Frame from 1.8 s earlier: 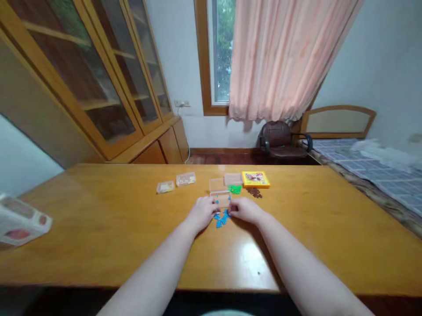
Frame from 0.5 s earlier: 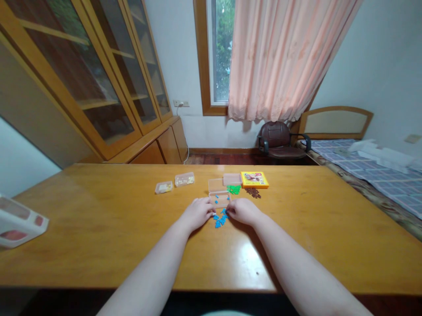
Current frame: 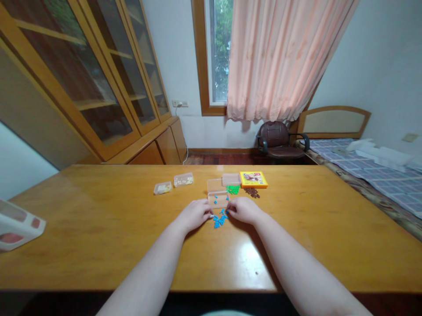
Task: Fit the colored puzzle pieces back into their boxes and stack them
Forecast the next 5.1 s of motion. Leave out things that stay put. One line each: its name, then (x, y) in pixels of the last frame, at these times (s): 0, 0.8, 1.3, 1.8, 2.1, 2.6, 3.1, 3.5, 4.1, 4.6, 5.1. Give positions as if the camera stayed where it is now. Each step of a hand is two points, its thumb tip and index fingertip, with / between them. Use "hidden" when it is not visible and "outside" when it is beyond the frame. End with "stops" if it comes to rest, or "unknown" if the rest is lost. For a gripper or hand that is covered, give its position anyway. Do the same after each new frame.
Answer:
left hand: (212, 216)/(213, 216) (212, 216)/(211, 216) (212, 205)/(215, 204) (213, 211)/(215, 212) (214, 220)/(215, 216) (215, 217)/(214, 215) stops
right hand: (230, 211)/(228, 212) (229, 213)/(227, 213) (227, 211)/(226, 212) (225, 213)/(226, 212) (226, 218)/(224, 217) (226, 213)/(225, 213) (228, 203)/(225, 203) (227, 212)/(223, 211) (226, 210)/(226, 211) (233, 206)/(234, 207) (235, 208)/(234, 209)

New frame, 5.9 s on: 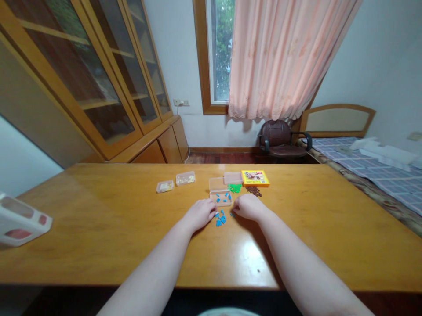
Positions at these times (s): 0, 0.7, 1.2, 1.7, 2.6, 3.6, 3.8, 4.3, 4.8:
left hand: (216, 213)/(215, 213) (213, 200)/(215, 199) (213, 201)/(215, 201) (214, 203)/(218, 202) (216, 218)/(218, 215) (217, 216)/(219, 213) stops
right hand: (236, 208)/(236, 210) (238, 198)/(238, 199) (245, 207)/(246, 210) (237, 214)/(240, 216) unknown

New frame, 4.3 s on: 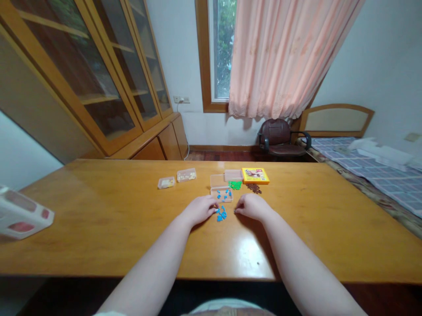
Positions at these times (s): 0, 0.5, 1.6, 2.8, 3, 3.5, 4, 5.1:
left hand: (216, 211)/(219, 209) (216, 211)/(222, 208) (217, 211)/(217, 211) (217, 210)/(216, 208) (216, 210)/(215, 209) (216, 209)/(216, 208) (216, 207)/(213, 206) (214, 194)/(216, 192)
right hand: (237, 211)/(238, 210) (236, 208)/(235, 210) (225, 210)/(223, 211) (227, 207)/(223, 206) (226, 209)/(222, 207) (227, 212)/(223, 210) (227, 208)/(224, 206) (227, 205)/(226, 206)

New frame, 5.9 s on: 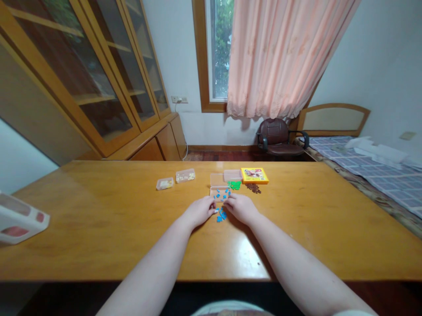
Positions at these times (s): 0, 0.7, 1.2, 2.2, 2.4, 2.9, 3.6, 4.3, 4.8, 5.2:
left hand: (217, 211)/(216, 208) (215, 210)/(217, 209) (215, 210)/(216, 209) (216, 211)/(216, 209) (216, 209)/(216, 209) (215, 202)/(217, 201) (217, 216)/(221, 215) (216, 215)/(219, 215) (215, 201)/(218, 201) (216, 206)/(218, 205)
right hand: (225, 204)/(225, 205) (222, 211)/(218, 210) (221, 213)/(217, 213) (218, 212)/(218, 212) (222, 209)/(220, 210) (223, 209)/(221, 209) (228, 206)/(226, 206) (224, 212)/(222, 213) (225, 208)/(223, 209) (227, 209)/(223, 208)

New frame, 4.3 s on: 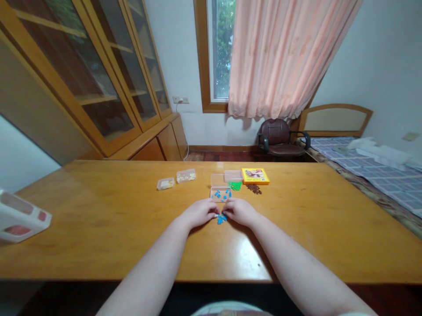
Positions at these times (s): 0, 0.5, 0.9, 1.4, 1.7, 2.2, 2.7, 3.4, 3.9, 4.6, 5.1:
small blue puzzle pieces: (222, 219) (222, 219) (222, 219) (222, 219) (222, 219) (222, 219) (222, 219) (220, 212) stops
left hand: (216, 215)/(219, 215) (215, 201)/(218, 201) (216, 206)/(219, 205) (218, 212)/(220, 213) (219, 214)/(221, 214) (221, 213)/(222, 214) (217, 211)/(219, 212) (219, 215)/(217, 210) (219, 213)/(215, 212) (215, 203)/(219, 198) (217, 212)/(218, 212)
right hand: (225, 213)/(222, 214) (226, 209)/(224, 210) (227, 209)/(224, 209) (227, 206)/(225, 208) (229, 197)/(227, 196) (227, 212)/(225, 213) (229, 200)/(227, 198) (227, 212)/(226, 210) (225, 210)/(224, 212) (225, 207)/(225, 208) (229, 200)/(228, 200)

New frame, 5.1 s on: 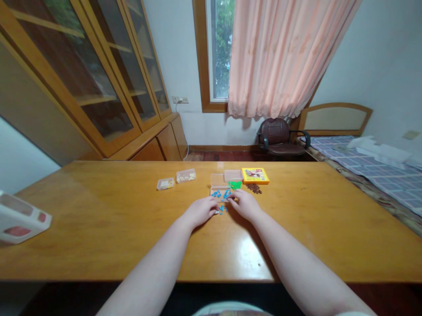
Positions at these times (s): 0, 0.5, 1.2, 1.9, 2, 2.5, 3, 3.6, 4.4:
small blue puzzle pieces: (221, 209) (221, 209) (221, 209) (221, 209) (221, 209) (221, 209) (222, 209) (221, 210) (221, 194)
left hand: (217, 212)/(218, 211) (213, 198)/(216, 196) (216, 207)/(217, 206) (215, 201)/(218, 198) (219, 207)/(221, 204) (220, 210)/(223, 205) (218, 204)/(218, 203) (219, 210)/(220, 208) (221, 214)/(220, 212)
right hand: (229, 199)/(228, 199) (226, 206)/(226, 208) (228, 204)/(226, 204) (227, 208)/(227, 209) (227, 204)/(226, 205) (224, 208)/(222, 207) (225, 207)/(223, 209) (231, 195)/(228, 194) (225, 205)/(225, 206)

